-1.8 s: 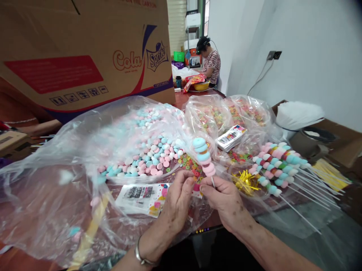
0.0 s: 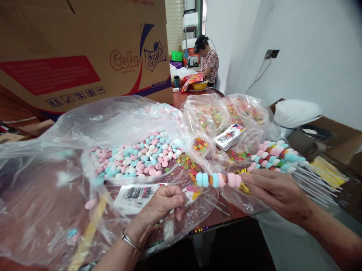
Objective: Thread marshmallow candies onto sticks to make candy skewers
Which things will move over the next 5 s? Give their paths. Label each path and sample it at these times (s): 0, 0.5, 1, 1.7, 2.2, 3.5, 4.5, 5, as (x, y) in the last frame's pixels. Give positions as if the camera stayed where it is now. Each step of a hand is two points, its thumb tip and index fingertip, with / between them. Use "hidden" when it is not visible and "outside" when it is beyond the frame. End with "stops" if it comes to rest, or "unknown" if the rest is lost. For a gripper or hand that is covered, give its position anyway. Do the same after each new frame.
pink and blue marshmallow skewer: (218, 180) (217, 186) (215, 193) (213, 193) hidden (211, 199) (207, 198) (206, 202)
clear printed candy wrapper: (179, 209) (178, 206) (181, 209) (180, 213) (180, 214) (191, 207) (189, 204) (193, 207)
left hand: (186, 198)/(181, 206) (185, 194)/(178, 202) (190, 201)/(181, 207) (186, 211)/(177, 210) (186, 211)/(177, 209) (209, 220)/(204, 206) (208, 220)/(205, 203) (209, 225)/(212, 199)
right hand: (249, 185)/(234, 180) (249, 189)/(235, 182) (248, 188)/(236, 187) (242, 187)/(236, 192) unknown

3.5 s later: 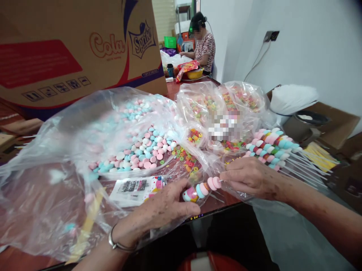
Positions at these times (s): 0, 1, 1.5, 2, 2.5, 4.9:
pink and blue marshmallow skewer: (204, 189) (200, 189) (199, 192) (195, 192) (196, 177) (179, 183)
clear printed candy wrapper: (184, 198) (183, 195) (186, 198) (189, 195) (161, 150) (164, 175)
left hand: (201, 209)/(197, 196) (200, 209)/(198, 193) (202, 213)/(205, 189) (202, 207)/(205, 186) (194, 173)/(206, 169) (155, 157)/(161, 163)
right hand: (227, 180)/(223, 183) (222, 184)/(229, 191) (220, 184)/(222, 190) (212, 188)/(213, 195) (203, 186)/(203, 196) (199, 200)/(194, 205)

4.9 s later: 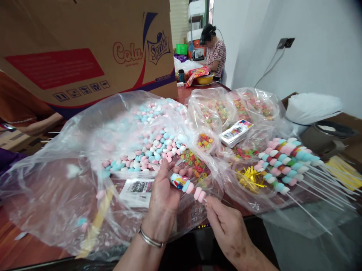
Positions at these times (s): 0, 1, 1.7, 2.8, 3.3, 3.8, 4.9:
clear printed candy wrapper: (174, 178) (169, 168) (177, 169) (178, 172) (175, 177) (174, 181) (174, 181)
left hand: (166, 160)/(172, 165) (163, 163)/(177, 159) (175, 161)/(182, 161) (175, 160)/(180, 165) unknown
right hand: (209, 207)/(203, 211) (201, 211)/(199, 221) (205, 209)/(204, 220) (206, 211)/(205, 220) (204, 210)/(202, 223) (203, 209)/(207, 226) (203, 209)/(200, 222)

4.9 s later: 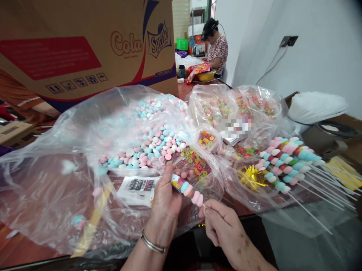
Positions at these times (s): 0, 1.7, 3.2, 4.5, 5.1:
pink and blue marshmallow skewer: (188, 190) (178, 180) (177, 187) (181, 177) (190, 172)
clear printed candy wrapper: (174, 179) hidden (169, 179) (171, 165) (187, 168)
right hand: (204, 207)/(201, 221) (203, 203)/(205, 218) (202, 211)/(197, 222) (197, 194)/(199, 209) (200, 187)/(195, 193)

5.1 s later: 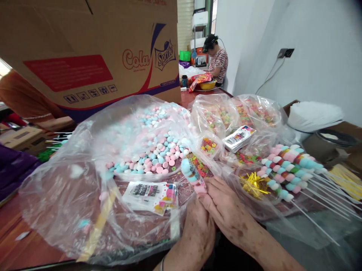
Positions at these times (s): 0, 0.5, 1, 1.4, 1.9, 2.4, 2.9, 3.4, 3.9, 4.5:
pink and blue marshmallow skewer: (193, 177) (183, 190) (171, 206) (181, 207) (188, 207) (194, 210) (193, 210) (223, 219) (208, 219) (199, 223)
clear printed candy wrapper: (191, 173) (181, 188) (171, 206) (181, 207) (188, 210) (193, 213) (193, 212) (223, 221) (208, 222) (197, 226)
gold twist tie: hidden hidden hidden hidden hidden hidden (265, 159) (229, 192) (204, 191) (206, 193)
left hand: (214, 201)/(219, 199) (205, 219)/(211, 224) (199, 218)/(208, 216) (206, 224)/(220, 219) (200, 190)/(196, 198) (203, 194)/(202, 205) (200, 193)/(199, 203) (229, 204)/(233, 217) (214, 198)/(215, 207) (212, 210)/(215, 213)
right hand: (204, 192)/(199, 198) (204, 209)/(201, 214) (214, 218)/(223, 230) (222, 222)/(228, 236) (261, 174)/(258, 179) (267, 174)/(263, 176) (274, 166)/(270, 169) (224, 183)/(220, 183) (214, 196)/(219, 210) (217, 216)/(210, 212)

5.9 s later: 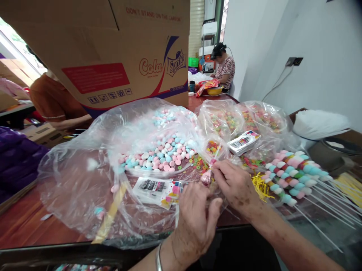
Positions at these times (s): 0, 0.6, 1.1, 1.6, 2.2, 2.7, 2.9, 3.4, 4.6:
pink and blue marshmallow skewer: (205, 179) (196, 184) hidden hidden hidden hidden hidden hidden hidden
clear printed candy wrapper: (205, 179) (196, 184) hidden hidden hidden hidden hidden hidden hidden
gold twist tie: (210, 169) (195, 191) hidden hidden hidden hidden hidden hidden hidden
clear printed candy wrapper: (157, 190) (157, 190) (157, 190) (157, 190) (165, 193) (188, 186) (196, 189) (195, 198) (193, 196)
pastel marshmallow skewer with green candy: (279, 191) (279, 191) (279, 191) (279, 191) (279, 191) (279, 191) (279, 191) (279, 191) (282, 180)
left hand: (214, 196)/(215, 199) (182, 173)/(195, 190) unknown
right hand: (216, 169)/(214, 177) (202, 187)/(198, 194) (178, 222)/(174, 234) (194, 215)/(187, 222) (196, 216)/(190, 222) (198, 185)/(195, 188) (204, 184)/(202, 190) (208, 184)/(220, 198) (353, 212)/(348, 211)

